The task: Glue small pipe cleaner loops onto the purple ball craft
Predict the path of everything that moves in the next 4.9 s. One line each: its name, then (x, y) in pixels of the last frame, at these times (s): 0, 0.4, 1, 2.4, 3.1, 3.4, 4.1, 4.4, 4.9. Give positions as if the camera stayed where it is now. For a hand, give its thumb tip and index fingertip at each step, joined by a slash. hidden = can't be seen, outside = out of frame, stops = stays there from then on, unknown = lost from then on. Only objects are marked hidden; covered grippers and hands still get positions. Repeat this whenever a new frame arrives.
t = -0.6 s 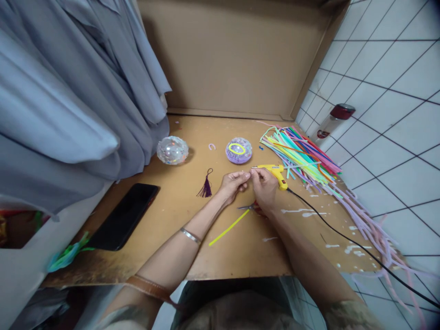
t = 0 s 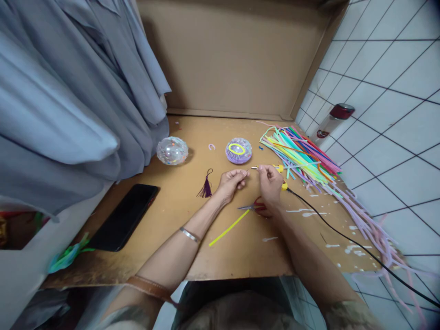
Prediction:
right hand: (260, 166)/(257, 173) (254, 168)/(253, 172) (251, 169)/(252, 172) (253, 167)/(251, 169) (253, 169)/(252, 173) stops

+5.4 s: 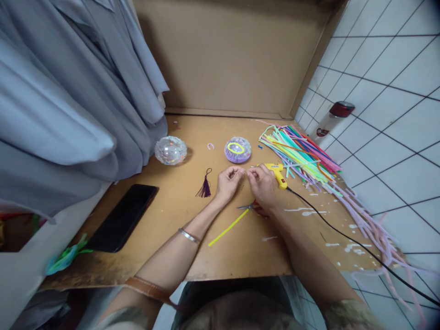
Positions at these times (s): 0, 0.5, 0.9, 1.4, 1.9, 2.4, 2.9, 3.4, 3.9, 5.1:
left hand: (247, 170)/(242, 176) (239, 164)/(238, 172) (249, 171)/(246, 171) (248, 170)/(247, 171) (248, 172)/(249, 174) (248, 174)/(250, 179) (250, 175)/(248, 180) (248, 172)/(247, 179) (250, 175)/(247, 182) (252, 174)/(248, 180)

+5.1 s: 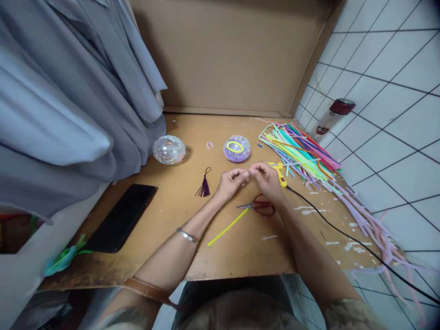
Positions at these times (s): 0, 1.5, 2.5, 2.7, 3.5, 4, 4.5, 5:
small pale pink pipe cleaner loop: (249, 171) (241, 164) stops
yellow hot glue gun: (276, 169) (275, 157) (268, 158) stops
left hand: (251, 173)/(247, 179) (243, 165)/(239, 168) stops
right hand: (251, 169)/(250, 173) (270, 165)/(279, 161) (263, 166)/(270, 163) stops

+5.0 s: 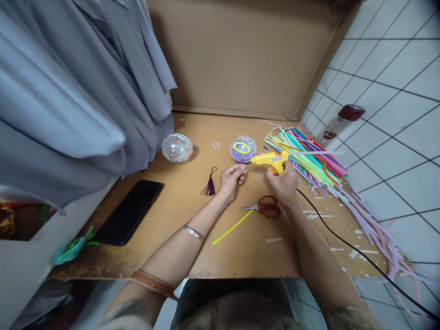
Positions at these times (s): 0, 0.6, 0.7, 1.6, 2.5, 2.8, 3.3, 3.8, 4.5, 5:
yellow hot glue gun: (274, 160) (273, 160) (273, 160) (273, 160) (273, 161) (273, 161) (273, 161) (273, 161) (281, 162) (280, 170)

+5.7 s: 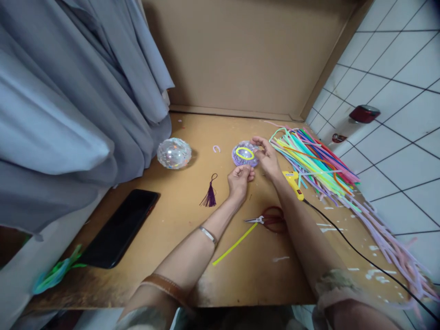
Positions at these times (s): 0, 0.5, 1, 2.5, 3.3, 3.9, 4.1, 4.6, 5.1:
left hand: (254, 163)/(251, 169) (253, 163)/(250, 168) (252, 162)/(250, 167) (251, 161)/(249, 167) (250, 177)/(250, 176) (248, 163)/(232, 154) (250, 164)/(234, 155) (248, 164)/(234, 156) (243, 169)/(235, 156)
right hand: (254, 150)/(251, 140) (254, 152)/(252, 140) (255, 156)/(252, 141) (251, 163)/(247, 143) stops

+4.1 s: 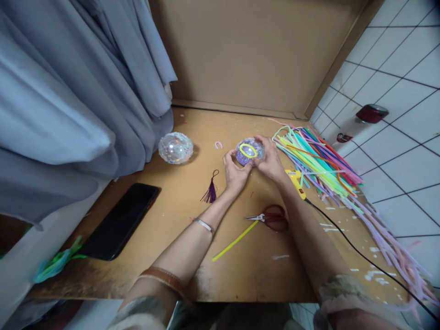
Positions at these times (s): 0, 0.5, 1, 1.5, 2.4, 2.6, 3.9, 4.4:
left hand: (252, 162)/(237, 152) (250, 162)/(237, 153) (245, 166)/(238, 153) (243, 167)/(238, 153) (244, 168)/(240, 153) (244, 168)/(240, 154) (249, 166)/(248, 168) (247, 166)/(247, 166)

